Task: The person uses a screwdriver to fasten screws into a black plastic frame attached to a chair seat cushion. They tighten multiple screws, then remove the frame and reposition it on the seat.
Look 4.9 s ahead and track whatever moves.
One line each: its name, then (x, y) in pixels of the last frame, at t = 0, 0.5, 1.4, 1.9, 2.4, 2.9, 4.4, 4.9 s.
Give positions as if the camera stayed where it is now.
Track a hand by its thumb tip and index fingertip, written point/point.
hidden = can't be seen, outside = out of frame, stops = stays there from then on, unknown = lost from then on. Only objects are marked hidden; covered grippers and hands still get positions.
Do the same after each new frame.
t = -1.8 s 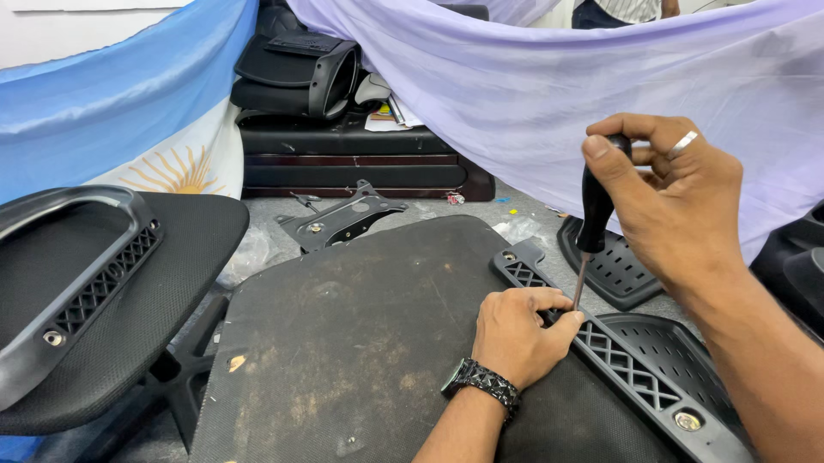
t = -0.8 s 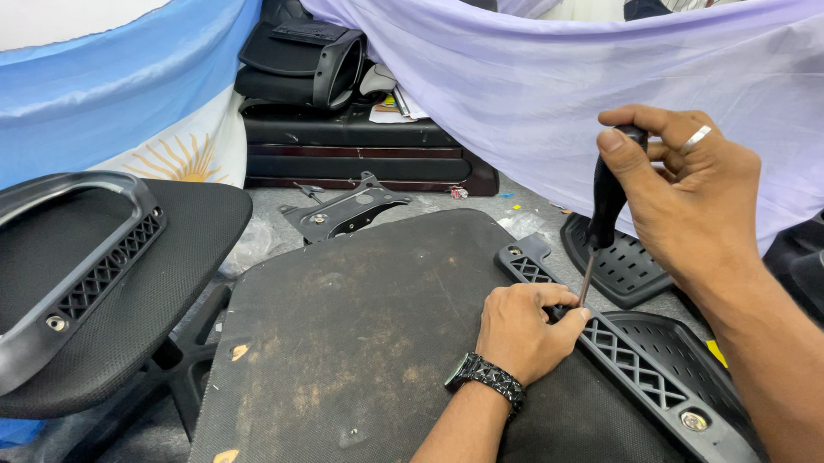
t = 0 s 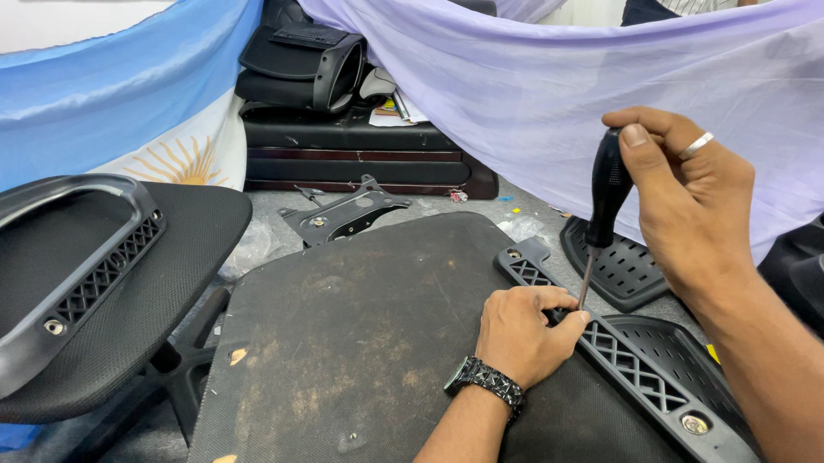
left hand: (584, 313)/(576, 303) (583, 313)/(575, 306) (582, 316)/(574, 308) (557, 295)/(564, 297) (583, 326)/(568, 308) (581, 320)/(568, 307) (585, 320)/(573, 306) (581, 315)/(571, 306)
right hand: (624, 138)/(610, 126) (594, 146)/(608, 128) (618, 132)/(604, 120) (620, 137)/(613, 115) (614, 147)/(610, 121) (637, 129)/(624, 118) (605, 132)/(616, 112) (625, 131)/(620, 109)

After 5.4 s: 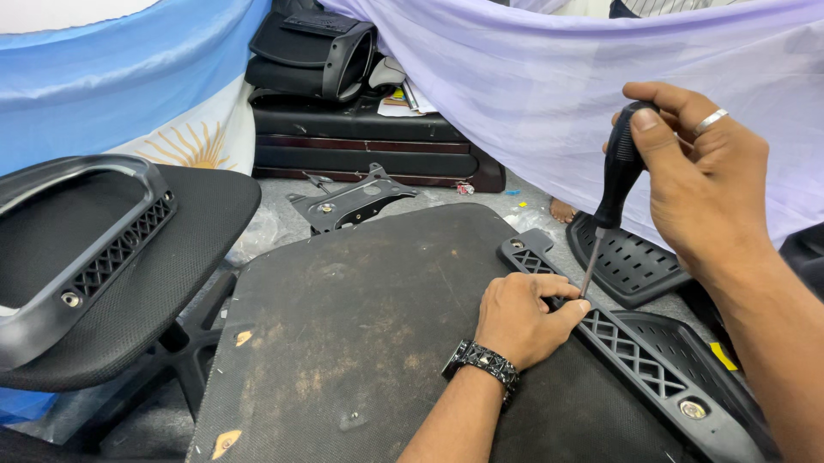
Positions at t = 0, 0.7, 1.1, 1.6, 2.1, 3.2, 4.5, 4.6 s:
black-handled screwdriver: (612, 205) (612, 205) (617, 191) (656, 284) (631, 324) (618, 327) (626, 327) (631, 324)
silver screw: (581, 300) (578, 300) (572, 291) hidden hidden (517, 269) (275, 297) (163, 337)
left hand: (584, 304)/(575, 296) (584, 307)/(573, 298) (587, 297)/(568, 296) (588, 298)/(571, 292) (586, 297)/(570, 291) (508, 250)/(521, 252) (279, 307)/(281, 295) (168, 357)/(176, 342)
right hand: (638, 117)/(630, 94) (610, 145)/(642, 99) (644, 120)/(669, 73) (589, 233)/(598, 206) (580, 256)/(576, 258) (543, 265)/(540, 262) (539, 304)/(578, 291) (542, 299)/(591, 297)

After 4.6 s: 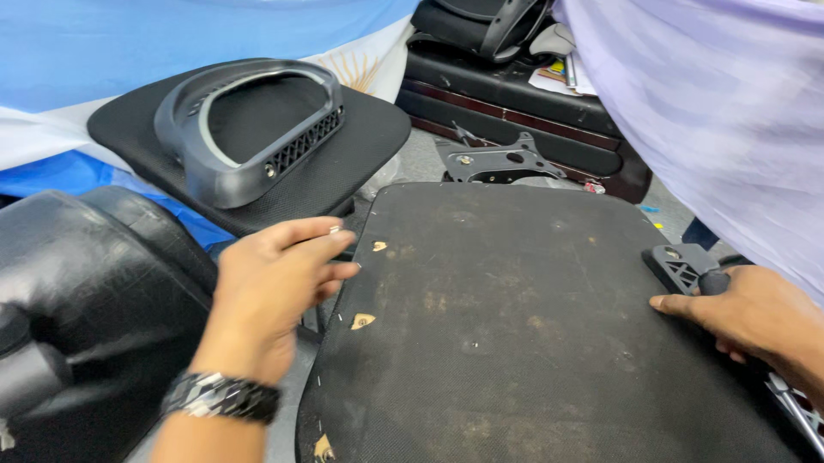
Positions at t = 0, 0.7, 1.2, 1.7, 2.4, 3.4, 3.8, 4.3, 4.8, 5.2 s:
black-handled screwdriver: (762, 363) (740, 345) (721, 338) (714, 339) (815, 398) outside outside outside outside outside
silver screw: (335, 230) outside hidden hidden hidden hidden hidden hidden hidden hidden
silver screw: outside outside outside outside outside (804, 388) (811, 380) (793, 393) (795, 399) outside
left hand: (338, 246)/(339, 239) outside (387, 285)/(390, 274) (652, 275)/(643, 261) (712, 330)/(671, 275) (757, 345)/(734, 341) (755, 344)/(728, 341) (752, 348)/(726, 351) (758, 348)/(727, 351) (758, 351)/(724, 350)
right hand: (657, 310)/(717, 322) (637, 301)/(698, 267) (662, 289)/(681, 273) (673, 262)/(678, 273) (717, 315)/(714, 329) outside outside outside outside outside

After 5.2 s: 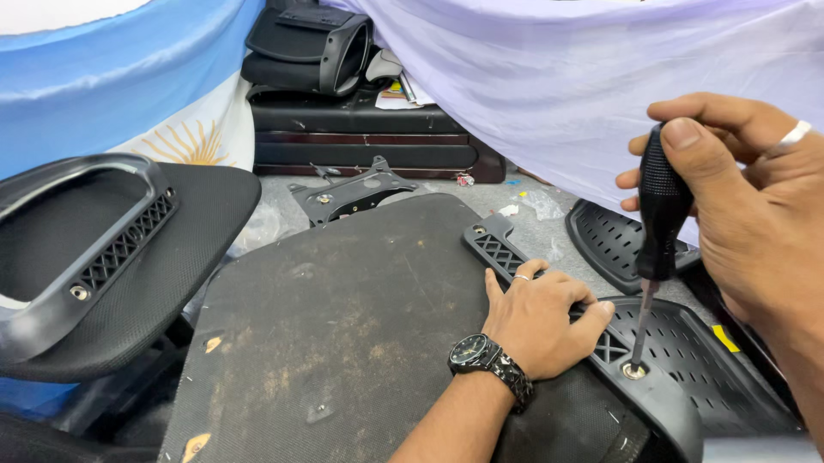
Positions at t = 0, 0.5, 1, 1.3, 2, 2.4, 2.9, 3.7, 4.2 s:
black-handled screwdriver: (658, 251) (676, 251) (696, 249) (694, 251) (691, 250) (680, 259) (702, 256) (703, 251) (693, 252)
silver screw: (633, 370) (745, 462) outside outside outside outside outside outside outside
left hand: (608, 313)/(589, 316) (612, 314)/(593, 316) (608, 304)/(588, 304) (613, 305)/(588, 305) (592, 294)/(569, 292) (602, 299)/(561, 294) (603, 344)/(575, 300) (625, 354)/(569, 308) (623, 347)/(568, 308)
right hand: (672, 130)/(660, 116) (682, 149)/(678, 113) (717, 149)/(711, 101) (744, 140)/(707, 98) (738, 135)/(710, 94) (692, 151)/(682, 106) (742, 159)/(733, 109) (766, 140)/(745, 101) (781, 122)/(721, 110)

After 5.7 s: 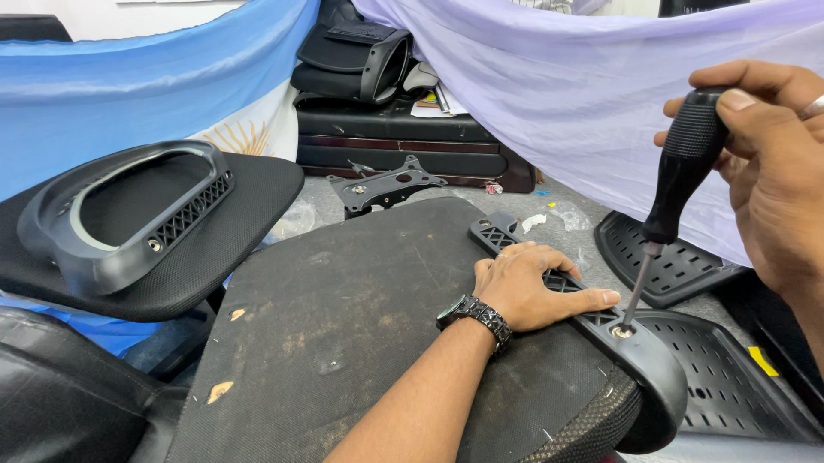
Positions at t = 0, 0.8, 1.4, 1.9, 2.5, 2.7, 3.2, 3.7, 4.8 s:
right hand: (723, 108)/(711, 90) (721, 106)/(706, 86) (710, 107)/(710, 84) (696, 99)/(691, 83) (732, 100)/(703, 94) (697, 108)/(698, 91) (678, 110)/(698, 95) (670, 105)/(685, 87) (726, 100)/(697, 102)

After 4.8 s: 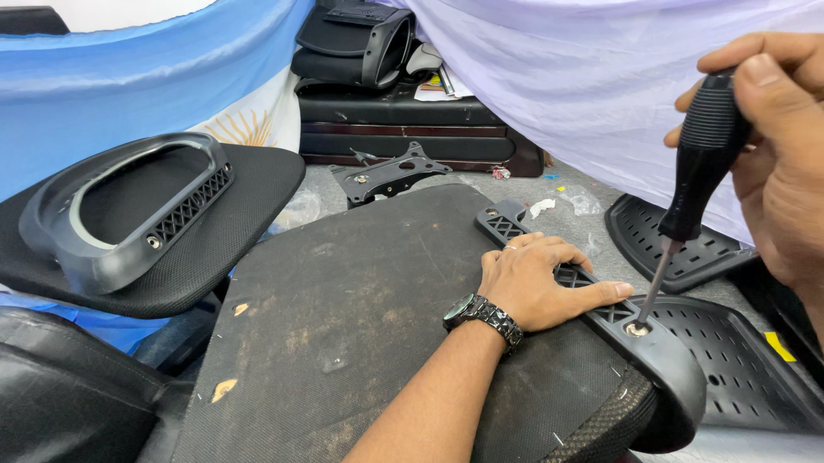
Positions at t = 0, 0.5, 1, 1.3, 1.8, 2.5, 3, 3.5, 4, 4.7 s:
right hand: (755, 79)/(721, 81) (763, 78)/(720, 74) (743, 91)/(721, 74) (698, 85)/(709, 64) (732, 90)/(722, 62) (736, 61)/(719, 73) (744, 62)/(712, 69) (718, 77)/(696, 62) (755, 78)/(721, 56) (699, 75)/(706, 53)

